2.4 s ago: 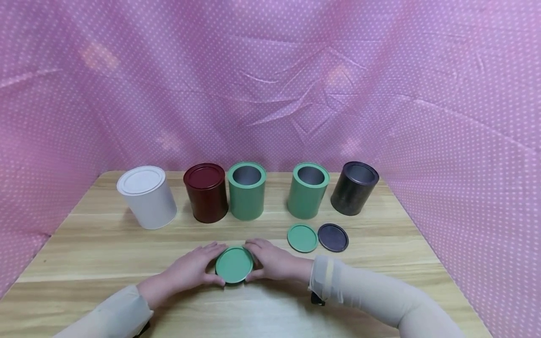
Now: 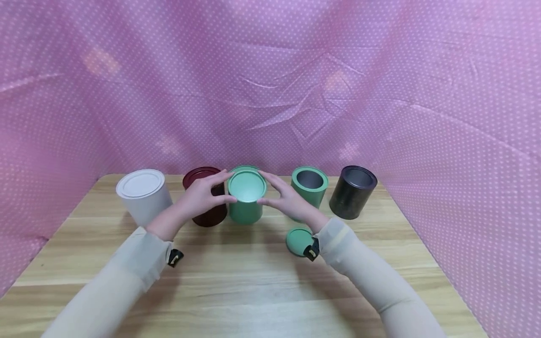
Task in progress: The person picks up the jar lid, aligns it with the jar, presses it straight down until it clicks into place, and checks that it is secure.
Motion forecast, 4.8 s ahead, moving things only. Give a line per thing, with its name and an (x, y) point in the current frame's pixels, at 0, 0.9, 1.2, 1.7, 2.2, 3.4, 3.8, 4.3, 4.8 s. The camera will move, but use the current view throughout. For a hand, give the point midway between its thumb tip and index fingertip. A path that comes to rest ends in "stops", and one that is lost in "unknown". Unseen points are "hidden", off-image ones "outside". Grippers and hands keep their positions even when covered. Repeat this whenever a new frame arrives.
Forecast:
green jar lid: (247, 186) (246, 171) (246, 172) (245, 175) (245, 177) (246, 178) (246, 177) (246, 178) (247, 182)
left hand: (231, 186) (231, 171) (232, 173) (232, 175) unknown
right hand: (254, 185) (252, 170) (252, 172) stops

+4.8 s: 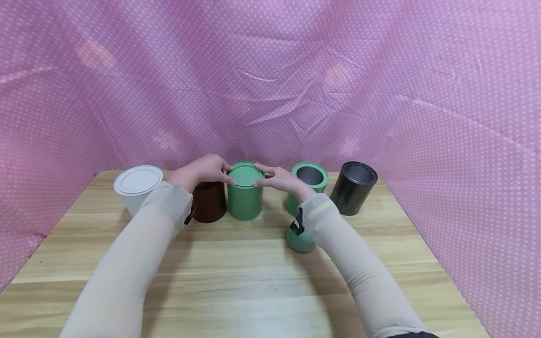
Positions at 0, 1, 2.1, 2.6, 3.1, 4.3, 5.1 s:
left hand: (231, 175) (239, 174) (286, 212) (290, 223) (292, 229) (290, 235) (293, 230)
right hand: (250, 172) (264, 177) (307, 221) (306, 229) (308, 230) (306, 235) (306, 230)

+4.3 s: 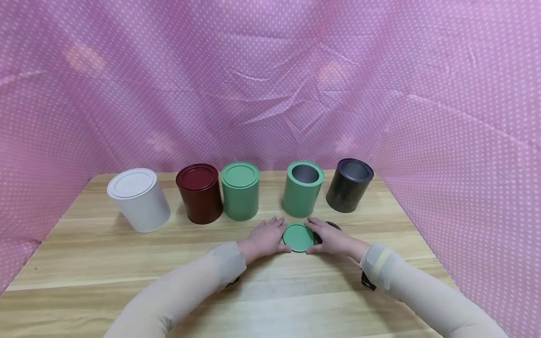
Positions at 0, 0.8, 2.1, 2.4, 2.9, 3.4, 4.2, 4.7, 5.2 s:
green jar lid: (298, 238) (298, 232) (310, 205) (311, 195) (309, 179) (308, 171) stops
left hand: (286, 237) (288, 232) (296, 202) (296, 193) (294, 178) (294, 171) stops
right hand: (302, 237) (302, 231) (314, 207) (316, 197) (317, 180) (315, 173) stops

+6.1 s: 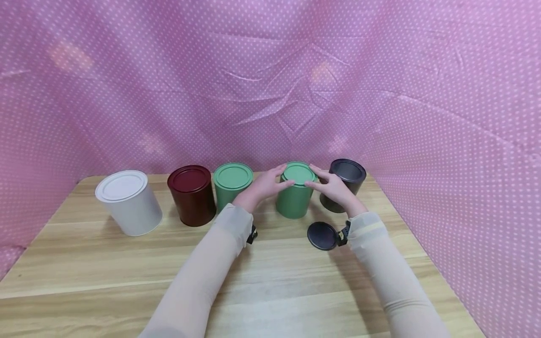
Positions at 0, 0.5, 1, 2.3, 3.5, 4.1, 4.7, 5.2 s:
right hand: (304, 173) (304, 173) (303, 173) (302, 173) (317, 184) (331, 208) (325, 226) (326, 231)

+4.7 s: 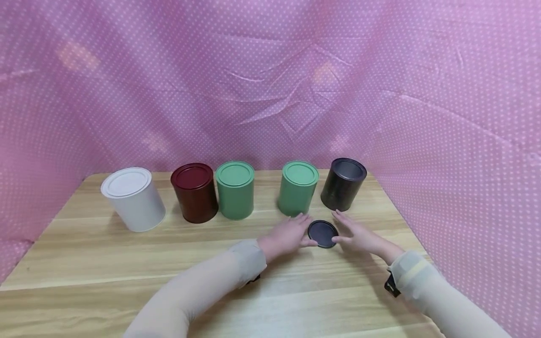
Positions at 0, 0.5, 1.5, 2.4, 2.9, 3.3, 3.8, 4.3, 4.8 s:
dark purple jar lid: (322, 234) (322, 234) (326, 235) (330, 229) (341, 215) (348, 201) (353, 184) (356, 169) (355, 165)
left hand: (312, 229) (310, 234) (311, 237) (319, 230) (328, 214) (335, 201) (341, 182) (345, 168) (343, 164)
right hand: (329, 226) (330, 231) (327, 235) (333, 229) (344, 216) (351, 202) (358, 184) (362, 170) (360, 166)

